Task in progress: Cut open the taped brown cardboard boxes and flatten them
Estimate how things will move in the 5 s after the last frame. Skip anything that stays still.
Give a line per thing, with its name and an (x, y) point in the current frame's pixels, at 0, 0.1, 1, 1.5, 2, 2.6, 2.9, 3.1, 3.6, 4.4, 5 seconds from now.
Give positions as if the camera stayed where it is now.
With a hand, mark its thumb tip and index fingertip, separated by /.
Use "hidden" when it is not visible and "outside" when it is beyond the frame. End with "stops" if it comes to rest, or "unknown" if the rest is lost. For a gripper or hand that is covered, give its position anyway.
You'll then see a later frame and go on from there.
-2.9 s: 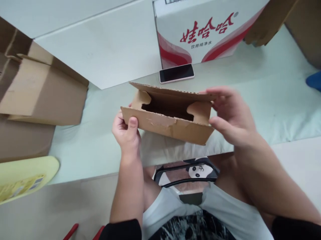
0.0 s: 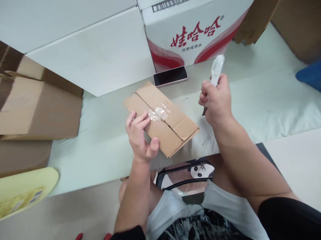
white utility knife: (214, 81) (234, 84) (223, 97) (216, 104) (217, 105) stops
left hand: (155, 139)/(151, 121) (156, 139)/(152, 122) (160, 136)/(155, 123) (159, 135)/(155, 123) (158, 133)/(154, 123) stops
right hand: (205, 78)/(206, 81) (216, 72)/(211, 84) (192, 96)/(187, 108) (177, 109)/(175, 112) (181, 107)/(175, 113) (179, 108)/(174, 115) (180, 108)/(174, 115) (179, 109)/(175, 115) (180, 109)/(176, 116) stops

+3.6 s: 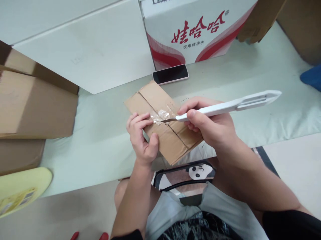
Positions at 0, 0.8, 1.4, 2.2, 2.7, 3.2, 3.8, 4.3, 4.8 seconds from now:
small brown taped cardboard box: (164, 121) (163, 121) (164, 121) (163, 121) (163, 121) (163, 121) (157, 122) (158, 127) (167, 136)
white utility knife: (224, 107) (224, 107) (224, 107) (225, 108) (225, 110) (214, 128) (186, 138) (192, 132) (201, 119)
left hand: (156, 133)/(153, 124) (156, 133)/(152, 124) (156, 133)/(153, 124) (155, 132)/(153, 124) (155, 132)/(153, 124) (155, 132)/(152, 124) (145, 127)/(140, 116) (121, 121)/(121, 114) (124, 132)/(133, 121)
right hand: (181, 111)/(177, 118) (181, 111)/(177, 118) (181, 110)/(178, 119) (182, 111)/(179, 116) (184, 109)/(181, 111) (185, 107)/(183, 111) (172, 132)/(173, 134) (182, 125)/(182, 128) (184, 111)/(189, 112)

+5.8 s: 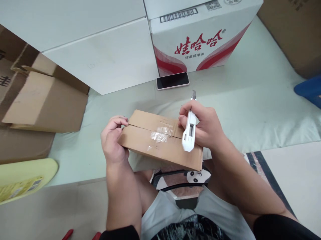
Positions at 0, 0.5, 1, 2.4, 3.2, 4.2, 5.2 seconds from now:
white utility knife: (191, 125) (191, 125) (194, 125) (191, 126) (191, 126) (195, 125) (198, 127)
left hand: (119, 129)/(125, 128) (120, 126)/(126, 125) (121, 125)/(126, 125) (121, 125)/(125, 126) (120, 126)/(125, 126) (120, 128)/(125, 126) (129, 133)/(131, 128)

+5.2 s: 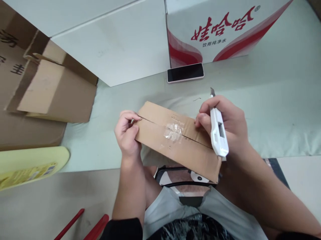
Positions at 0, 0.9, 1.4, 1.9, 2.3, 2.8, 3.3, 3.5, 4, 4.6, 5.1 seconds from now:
white utility knife: (217, 127) (248, 135) (234, 145) (220, 152) (227, 149) (248, 148) (279, 113) (232, 113) (206, 112) (201, 113) (200, 115)
right hand: (195, 117)/(201, 119) (197, 130)/(191, 131) (192, 138)/(198, 142) (190, 143)/(191, 146) (195, 142)/(203, 145) (203, 141)/(212, 150) (275, 98)/(275, 105) (220, 95)/(223, 99) (205, 107)/(202, 98) (199, 113)/(195, 101) (199, 115)/(192, 104)

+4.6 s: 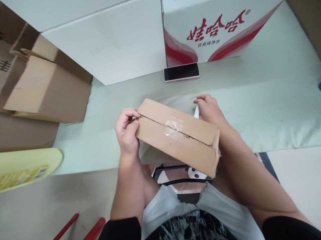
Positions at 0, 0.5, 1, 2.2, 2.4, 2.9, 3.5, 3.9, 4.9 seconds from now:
right hand: (196, 111)/(191, 100) (196, 113)/(189, 103) (194, 114)/(188, 108) (189, 116)/(183, 110) (187, 117)/(182, 112) (187, 118)/(182, 112) (187, 119)/(182, 112) (187, 119)/(182, 113) (198, 114)/(195, 100)

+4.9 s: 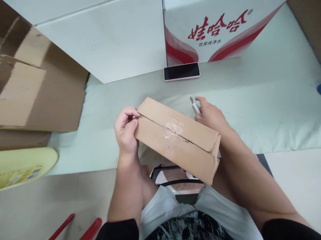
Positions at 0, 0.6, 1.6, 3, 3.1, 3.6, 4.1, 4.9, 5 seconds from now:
small brown taped cardboard box: (177, 137) (177, 138) (179, 139) (177, 139) (176, 139) (178, 139) (171, 140) stops
white utility knife: (196, 107) (258, 68) (241, 113) (228, 135) (229, 135) (259, 122) (279, 116) stops
left hand: (137, 122)/(136, 120) (137, 122)/(136, 120) (139, 123)/(140, 120) (139, 122)/(140, 120) (138, 122)/(139, 120) (139, 122)/(139, 120) (128, 122)/(131, 118) (131, 121)/(133, 119) (130, 120)/(133, 119)
right hand: (198, 115)/(195, 100) (251, 70)/(275, 40) (220, 102)/(213, 112) (187, 127)/(185, 126) (186, 125)/(183, 125) (226, 99)/(231, 100) (259, 85)/(263, 89) (265, 92)/(270, 91) (259, 89)/(265, 92)

